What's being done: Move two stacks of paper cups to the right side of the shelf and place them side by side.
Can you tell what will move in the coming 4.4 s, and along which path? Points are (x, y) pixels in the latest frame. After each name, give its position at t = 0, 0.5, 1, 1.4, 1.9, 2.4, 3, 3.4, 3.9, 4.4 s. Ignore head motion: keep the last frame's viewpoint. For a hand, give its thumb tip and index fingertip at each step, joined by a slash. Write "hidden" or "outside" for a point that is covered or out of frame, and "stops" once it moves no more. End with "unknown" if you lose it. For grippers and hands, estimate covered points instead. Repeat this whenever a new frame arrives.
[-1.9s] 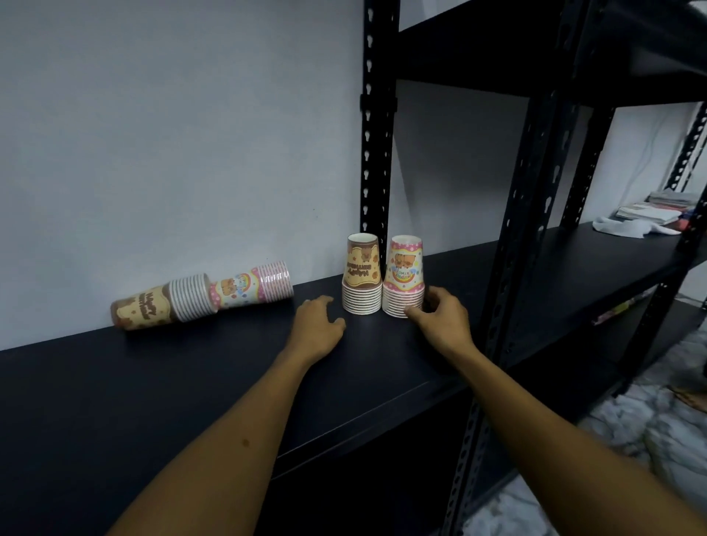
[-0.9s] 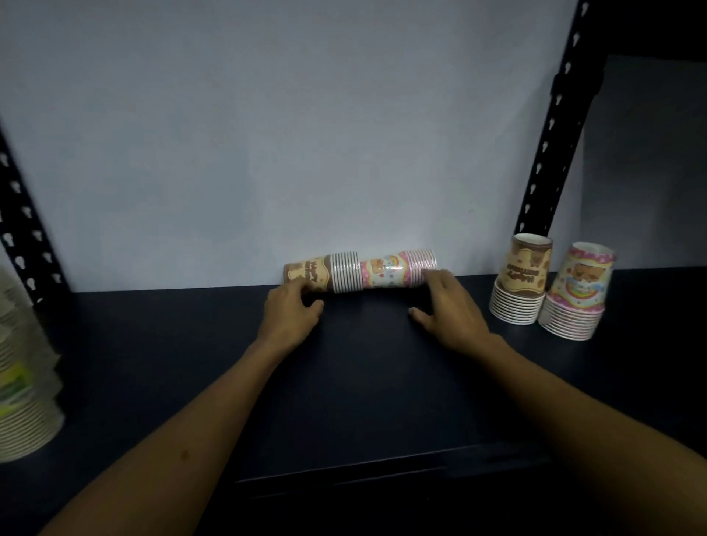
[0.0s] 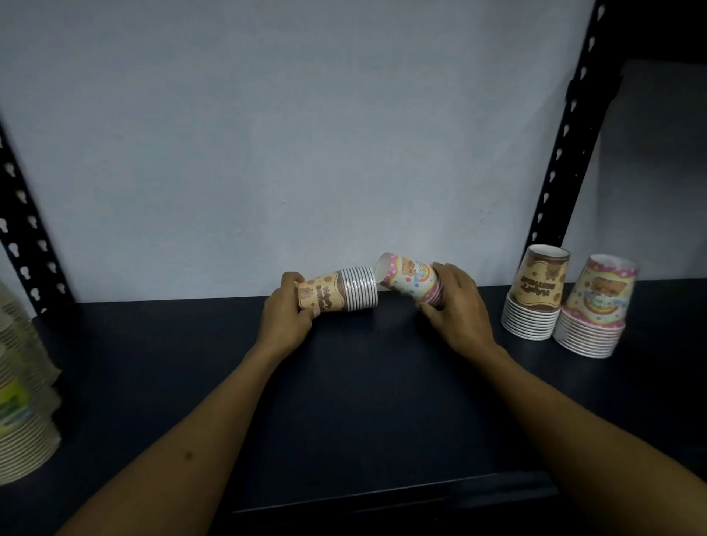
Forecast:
brown birthday paper cup stack: (337, 292) (341, 295) (360, 292) (369, 295) (368, 294) (379, 296) (486, 317) (539, 320) (546, 317) (547, 319)
pink bear paper cup stack: (412, 279) (421, 294) (418, 295) (417, 295) (422, 297) (432, 301) (556, 330) (622, 339) stops
left hand: (313, 310)/(303, 282) (325, 294)/(301, 246) (368, 298)/(345, 249) (373, 302)/(350, 272) (381, 329)/(352, 289) (385, 333)/(362, 289) (488, 358)/(460, 302) (538, 364)/(506, 312) (541, 356)/(513, 307) (541, 362)/(514, 320)
right hand: (420, 305)/(434, 268) (412, 315)/(434, 292) (420, 317)/(426, 288) (409, 316)/(428, 286) (414, 322)/(434, 287) (423, 329)/(443, 291) (538, 360)/(560, 317) (595, 369)/(624, 328) (595, 372)/(632, 332) (593, 374)/(631, 337)

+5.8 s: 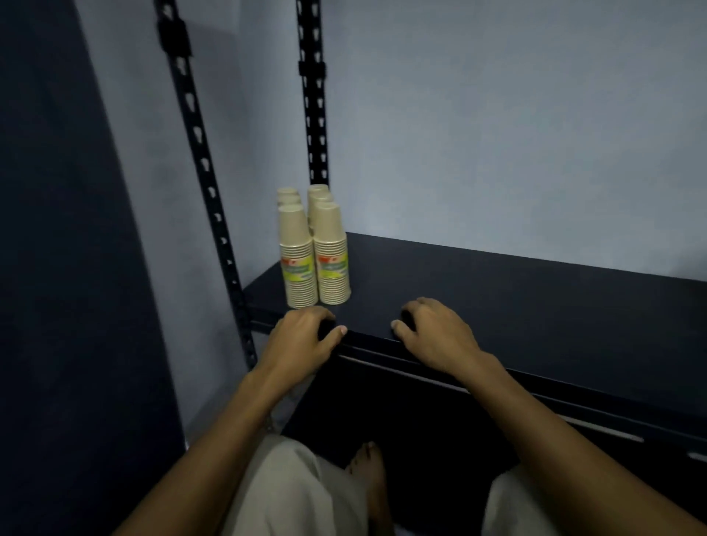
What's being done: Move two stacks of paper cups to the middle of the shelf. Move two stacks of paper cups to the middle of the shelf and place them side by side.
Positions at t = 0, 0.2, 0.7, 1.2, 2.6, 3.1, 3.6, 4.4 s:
beige paper cup pack: (297, 256) (297, 256) (300, 256) (379, 248) (476, 230) (478, 229) (478, 228) (483, 195)
beige paper cup pack: (331, 253) (331, 253) (335, 255) (411, 251) (505, 238) (505, 238) (504, 238) (506, 232)
left hand: (344, 326)/(334, 322) (301, 312)/(296, 304) (318, 293)/(294, 264) (385, 285)/(370, 257) (475, 274)/(464, 248) (474, 274)/(462, 248) (475, 275)/(461, 250) (380, 285)/(380, 287)
right hand: (394, 317)/(405, 318) (347, 317)/(367, 278) (332, 293)/(341, 257) (405, 287)/(414, 256) (495, 273)/(506, 249) (494, 273)/(506, 249) (494, 273)/(507, 249) (439, 294)/(441, 288)

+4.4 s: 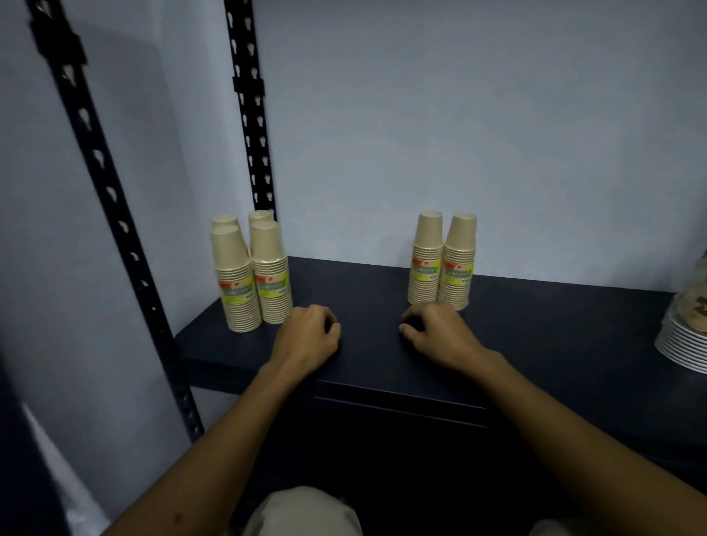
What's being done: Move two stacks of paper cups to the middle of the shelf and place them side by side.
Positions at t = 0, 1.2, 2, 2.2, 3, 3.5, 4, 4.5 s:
beige paper cup pack: (235, 279) (253, 281) (398, 278) (410, 278) (425, 275) stops
beige paper cup pack: (271, 273) (289, 275) (433, 278) (447, 279) (462, 277) stops
left hand: (336, 320)/(337, 322) (261, 317)/(246, 293) (402, 316)/(385, 290) (414, 316)/(398, 291) (423, 310)/(410, 292) (423, 308)/(411, 290) (422, 307)/(411, 291) (406, 320)/(392, 303)
right hand: (400, 326)/(401, 318) (286, 311)/(295, 283) (426, 315)/(434, 289) (441, 316)/(449, 289) (454, 312)/(465, 287) (458, 311)/(468, 288) (458, 309)/(469, 287) (464, 315)/(473, 300)

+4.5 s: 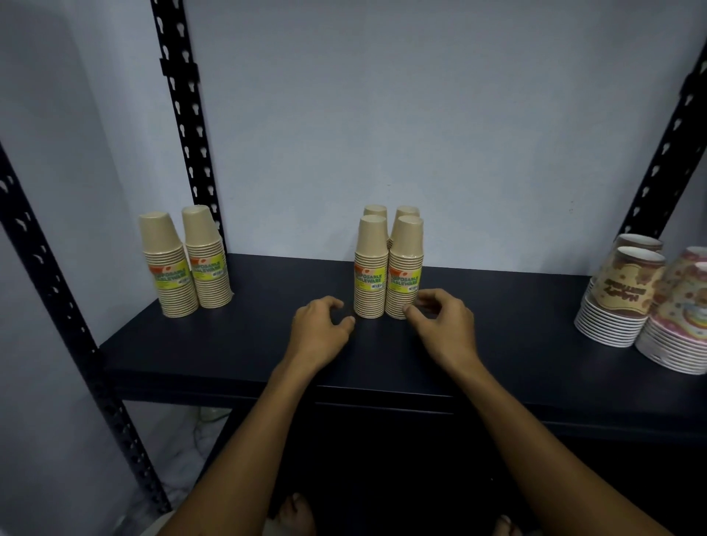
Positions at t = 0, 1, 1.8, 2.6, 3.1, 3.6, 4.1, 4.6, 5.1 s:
beige paper cup pack: (168, 265) (168, 265) (245, 282) (368, 286) stops
beige paper cup pack: (207, 256) (207, 256) (284, 279) (407, 287) stops
left hand: (351, 313)/(338, 297) (176, 300)/(146, 279) (251, 312)/(238, 285) (370, 317)/(354, 291) (367, 330)/(349, 291) (365, 327)/(356, 305) (365, 327)/(356, 305) (358, 325)/(337, 303) (461, 363)/(461, 359)
right hand: (406, 306)/(415, 291) (218, 296)/(240, 268) (285, 316)/(291, 287) (402, 325)/(410, 292) (400, 329)/(415, 299) (405, 328)/(417, 302) (403, 326)/(416, 303) (413, 334)/(433, 301) (502, 362)/(515, 367)

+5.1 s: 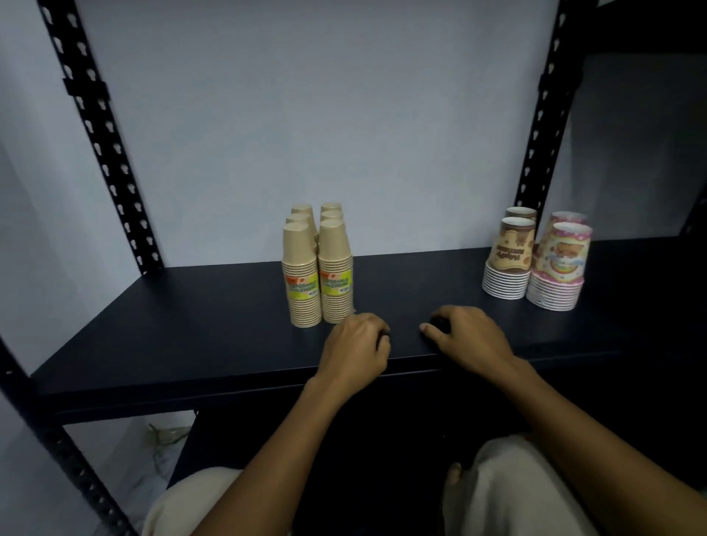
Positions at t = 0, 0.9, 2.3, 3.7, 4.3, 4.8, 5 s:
brown birthday paper cup stack: (510, 257) (513, 256) (385, 246) (384, 247) (386, 240) stops
pink bear paper cup stack: (560, 266) (559, 268) (422, 247) (421, 247) (423, 240) stops
left hand: (385, 330)/(388, 328) (518, 290)/(492, 258) (390, 279)/(366, 259) (390, 285)/(362, 267) (420, 300)/(414, 305) (482, 292)/(470, 299) (500, 286)/(482, 290)
right hand: (419, 324)/(432, 328) (549, 296)/(589, 272) (422, 272)/(434, 249) (420, 275)/(430, 252) (454, 299)/(455, 287) (543, 303)/(552, 313) (554, 295)/(577, 305)

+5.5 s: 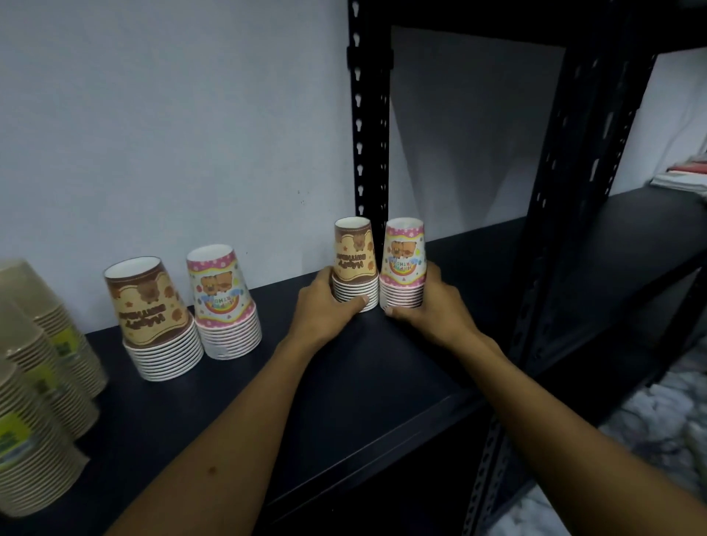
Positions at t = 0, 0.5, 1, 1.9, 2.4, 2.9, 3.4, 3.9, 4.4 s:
brown birthday paper cup stack: (355, 264) (347, 276) (276, 323) (154, 361) (146, 360) (139, 362) stops
pink bear paper cup stack: (403, 264) (400, 273) (341, 310) (236, 337) (232, 335) stops
left hand: (366, 297)/(337, 267) (357, 315)/(335, 282) (293, 369)/(265, 333) (180, 410)/(126, 375) (168, 409)/(120, 385) (163, 409)/(118, 396) (162, 408)/(116, 397) (117, 479)/(102, 460) outside
right hand: (385, 312)/(416, 267) (388, 321)/(406, 272) (336, 371)/(349, 306) (238, 402)/(251, 328) (243, 392)/(258, 328) (238, 392)/(252, 329) (235, 392)/(250, 327) (243, 415)/(282, 332) (244, 400)/(292, 405)

